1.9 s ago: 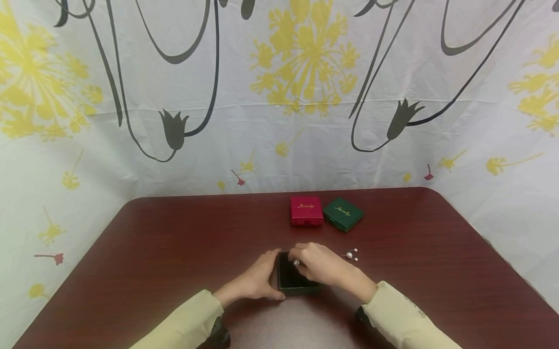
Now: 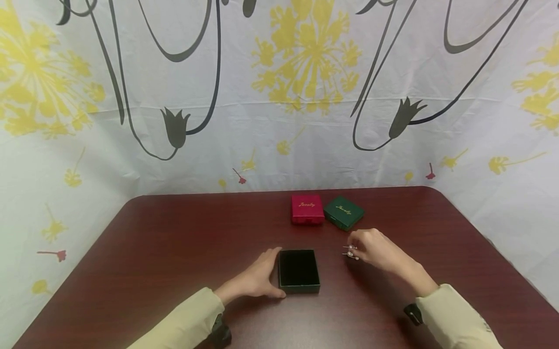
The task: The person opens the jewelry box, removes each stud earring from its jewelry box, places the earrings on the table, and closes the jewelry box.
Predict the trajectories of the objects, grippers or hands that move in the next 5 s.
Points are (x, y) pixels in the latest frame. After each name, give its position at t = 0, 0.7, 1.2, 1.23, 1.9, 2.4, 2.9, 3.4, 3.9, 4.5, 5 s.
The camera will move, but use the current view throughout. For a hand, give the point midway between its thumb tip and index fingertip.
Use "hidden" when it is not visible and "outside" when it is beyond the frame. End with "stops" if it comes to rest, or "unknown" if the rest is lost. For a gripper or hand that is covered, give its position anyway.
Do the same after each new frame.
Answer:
pearl stud earring: (350, 248) (359, 251) (362, 254) stops
right hand: (355, 250) (365, 254) (367, 255) (368, 256) (368, 257) (367, 256) (367, 256) (364, 245) (358, 229) (356, 224) (357, 220)

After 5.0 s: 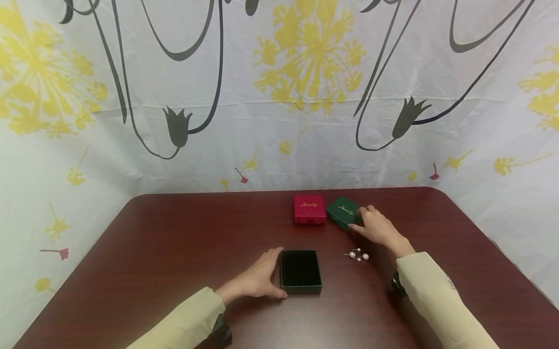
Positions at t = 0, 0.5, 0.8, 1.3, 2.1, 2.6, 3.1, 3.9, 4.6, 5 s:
green jewelry box lid: (346, 212) (346, 212) (346, 212) (346, 212) (346, 213) (347, 214) (347, 213) (342, 219) (326, 224) (320, 231)
right hand: (360, 220) (357, 218) (353, 217) (353, 217) (356, 220) (358, 219) (360, 218) (355, 222) (338, 228) (332, 234)

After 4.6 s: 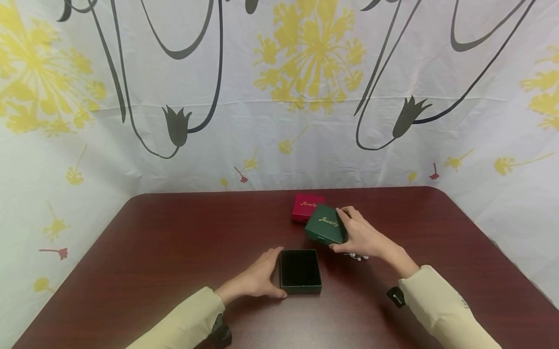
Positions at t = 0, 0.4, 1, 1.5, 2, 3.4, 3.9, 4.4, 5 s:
green jewelry box lid: (327, 224) (320, 231) (311, 242) (306, 250) (303, 256) (301, 266) stops
right hand: (338, 228) (332, 234) (323, 246) (318, 253) (314, 258) (312, 267) (313, 269) (313, 268) (310, 272)

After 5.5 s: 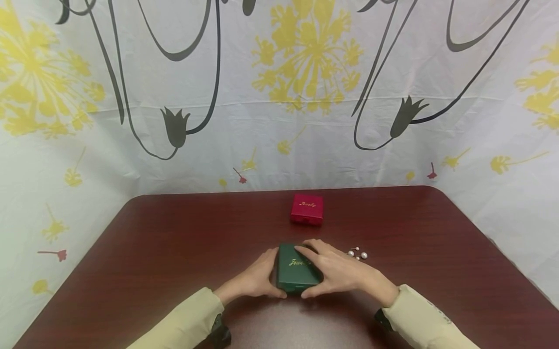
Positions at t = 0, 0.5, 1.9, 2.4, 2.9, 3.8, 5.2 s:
right hand: (303, 270) (301, 268) (301, 270) (301, 271) (311, 269) stops

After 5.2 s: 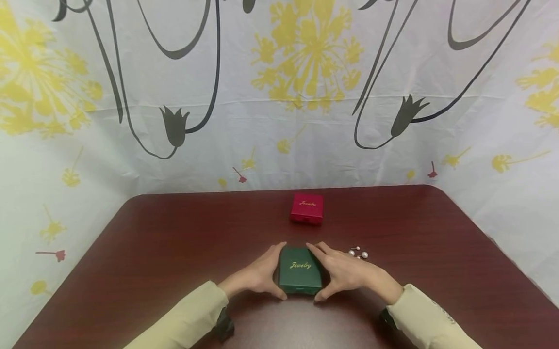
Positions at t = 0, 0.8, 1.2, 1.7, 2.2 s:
green jewelry box lid: (300, 269) (292, 261) (275, 241) (260, 223) (256, 220)
green jewelry box base with black lining: (300, 291) (293, 281) (277, 259) (262, 238) (258, 234)
left hand: (292, 268) (285, 264) (269, 246) (256, 229) (253, 226)
right hand: (314, 270) (307, 261) (293, 240) (278, 226) (274, 223)

